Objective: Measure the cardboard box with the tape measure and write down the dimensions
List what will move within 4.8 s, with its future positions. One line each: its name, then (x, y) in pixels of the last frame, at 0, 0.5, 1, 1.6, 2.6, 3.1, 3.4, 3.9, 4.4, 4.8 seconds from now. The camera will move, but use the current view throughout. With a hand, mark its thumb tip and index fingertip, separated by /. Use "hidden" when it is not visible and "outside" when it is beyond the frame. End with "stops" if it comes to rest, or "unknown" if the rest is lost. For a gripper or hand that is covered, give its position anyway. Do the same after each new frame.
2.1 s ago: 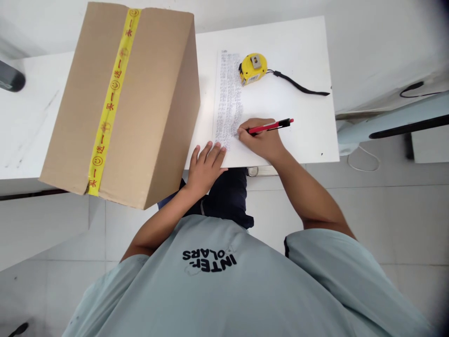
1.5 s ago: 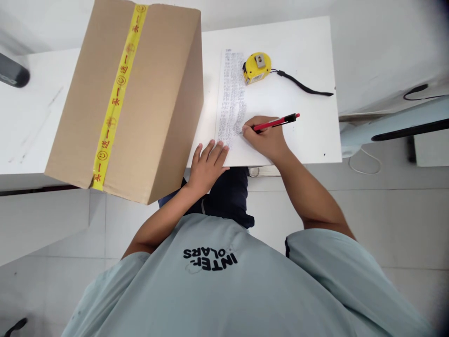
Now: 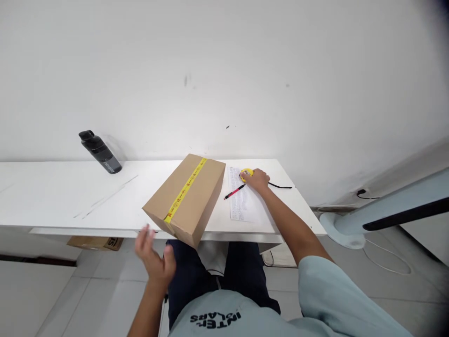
cardboard box with yellow tape: (187, 198) (206, 198) (211, 196) (211, 196) (211, 196) (211, 196) (211, 196) (211, 196) (182, 190) (178, 196)
yellow tape measure: (246, 174) (247, 177) (259, 223) (252, 205) (255, 203) (234, 198) (227, 213) (254, 243) (260, 223) (250, 226)
left hand: (169, 244)/(156, 231) (169, 247)/(174, 228) (241, 247)/(250, 234) (163, 230)/(167, 220) (187, 236)/(186, 215) (159, 215)/(160, 205) (177, 230)/(184, 223) (230, 258)/(231, 240) (191, 224)/(176, 202) (149, 227)/(152, 204)
right hand: (242, 173)/(250, 172) (258, 158)/(241, 167) (261, 246)/(249, 206) (250, 220)/(256, 191) (253, 220)/(262, 190) (222, 209)/(229, 185) (214, 229)/(220, 198) (243, 260)/(242, 222) (253, 233)/(252, 212) (251, 233)/(249, 217)

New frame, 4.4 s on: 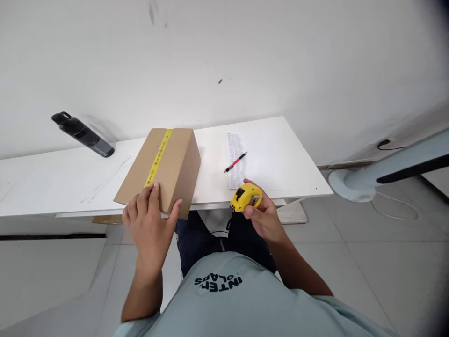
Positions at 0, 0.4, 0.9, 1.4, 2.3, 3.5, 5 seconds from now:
yellow tape measure: (246, 198) (245, 199) (236, 197) (206, 208) (229, 150) (221, 156) (219, 156)
left hand: (181, 202)/(160, 183) (139, 210)/(137, 188) (128, 194)/(135, 190) (198, 238)/(193, 218) (103, 185)/(109, 181) (112, 187)/(115, 182) (113, 190)/(121, 182)
right hand: (244, 205)/(245, 182) (243, 205)/(243, 188) (242, 196)/(235, 186) (211, 219)/(209, 184) (227, 159)/(236, 137) (219, 168)/(233, 143) (218, 165)/(229, 141)

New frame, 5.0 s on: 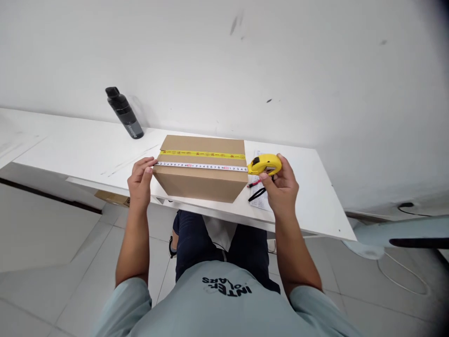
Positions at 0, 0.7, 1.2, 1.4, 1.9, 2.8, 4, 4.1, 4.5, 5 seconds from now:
yellow tape measure: (265, 166) (266, 163) (286, 182) (265, 209) (247, 224) (263, 222) (266, 224) stops
red and black pen: (254, 183) (254, 183) (254, 183) (254, 183) (254, 183) (315, 190) (300, 198) stops
left hand: (150, 167)/(156, 162) (159, 173)/(157, 164) (176, 198)/(163, 187) (233, 222)/(223, 200) (256, 234)/(250, 217) (261, 229)/(263, 215) (265, 231)/(265, 218) stops
right hand: (260, 174)/(275, 155) (261, 172)/(273, 151) (280, 191)/(293, 166) (268, 220)/(272, 198) (274, 212)/(259, 205) (290, 175)/(279, 182) (276, 187)/(284, 201) stops

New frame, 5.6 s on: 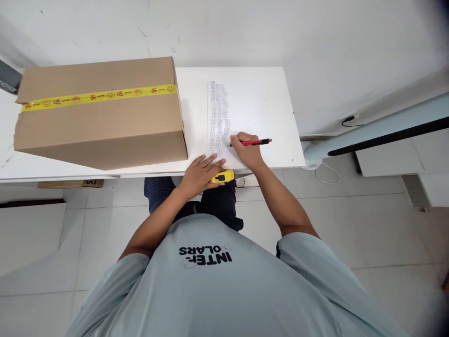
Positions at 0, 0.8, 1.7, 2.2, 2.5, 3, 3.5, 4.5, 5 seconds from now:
yellow tape measure: (223, 176) (222, 178) (180, 202) (184, 201) (182, 208) (221, 126) (208, 114) (212, 108) (206, 117)
red and black pen: (253, 142) (251, 143) (205, 142) stops
left hand: (222, 183)/(222, 170) (223, 184)/(222, 170) (185, 213)/(184, 195) (171, 206)/(186, 203) (161, 203)/(177, 205) outside (4, 129)/(8, 125) (39, 140)/(44, 131) (53, 150)/(49, 159)
right hand: (230, 134)/(236, 147) (232, 133)/(236, 147) (186, 205)/(179, 172) (178, 213)/(183, 197) (169, 223)/(179, 201) (201, 144)/(230, 109) (196, 121)/(216, 86) (197, 120)/(216, 83) (203, 130)/(224, 94)

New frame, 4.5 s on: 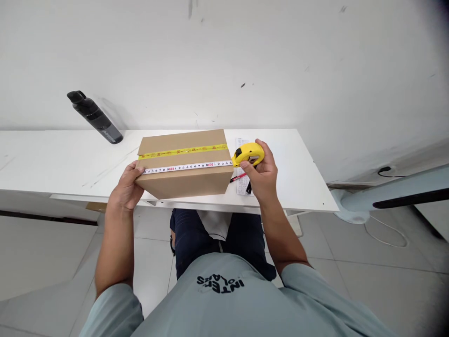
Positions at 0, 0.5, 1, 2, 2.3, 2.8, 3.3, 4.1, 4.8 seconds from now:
cardboard box with yellow tape: (184, 164) (184, 164) (184, 164) (178, 166) (175, 163) (188, 170) stops
yellow tape measure: (249, 154) (246, 160) (266, 171) (260, 215) (261, 210) (257, 202) (227, 221) (236, 199) (239, 191)
left hand: (145, 168)/(142, 163) (147, 175)/(139, 180) unknown
right hand: (238, 161)/(250, 140) (241, 168)/(256, 145) (257, 180)/(271, 160) (264, 212)/(260, 212) (264, 207)/(262, 207) (257, 201)/(257, 199) (225, 232)/(239, 208) (227, 208)/(242, 186) (229, 200)/(249, 173)

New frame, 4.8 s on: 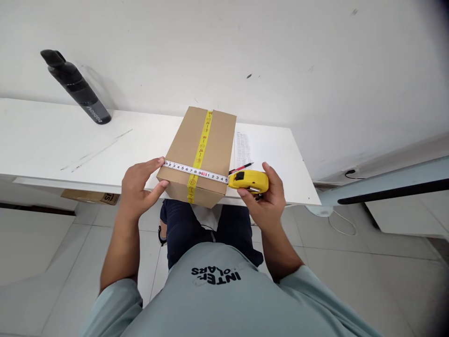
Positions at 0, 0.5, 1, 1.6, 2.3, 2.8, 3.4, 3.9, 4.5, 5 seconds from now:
cardboard box with yellow tape: (200, 155) (200, 155) (200, 155) (187, 146) (194, 146) (187, 156) stops
yellow tape measure: (249, 182) (244, 160) (233, 200) (197, 208) (222, 190) (213, 197) (208, 199) (245, 151) (238, 151) (232, 145)
left hand: (166, 181)/(165, 161) (167, 169)/(160, 163) (204, 216)/(197, 199) (161, 163)/(151, 144) (167, 186)/(157, 180) (169, 198)/(166, 195) (185, 212)/(187, 208) (142, 177)/(140, 171) (152, 183)/(156, 168) (152, 165)/(147, 161)
right hand: (236, 190)/(259, 164) (234, 166)/(244, 149) (226, 206)/(232, 186) (195, 215)/(205, 185) (216, 194)/(224, 165) (207, 205)/(211, 172) (204, 211)/(211, 184) (244, 154)/(249, 137) (236, 157)/(240, 140) (234, 151)/(238, 133)

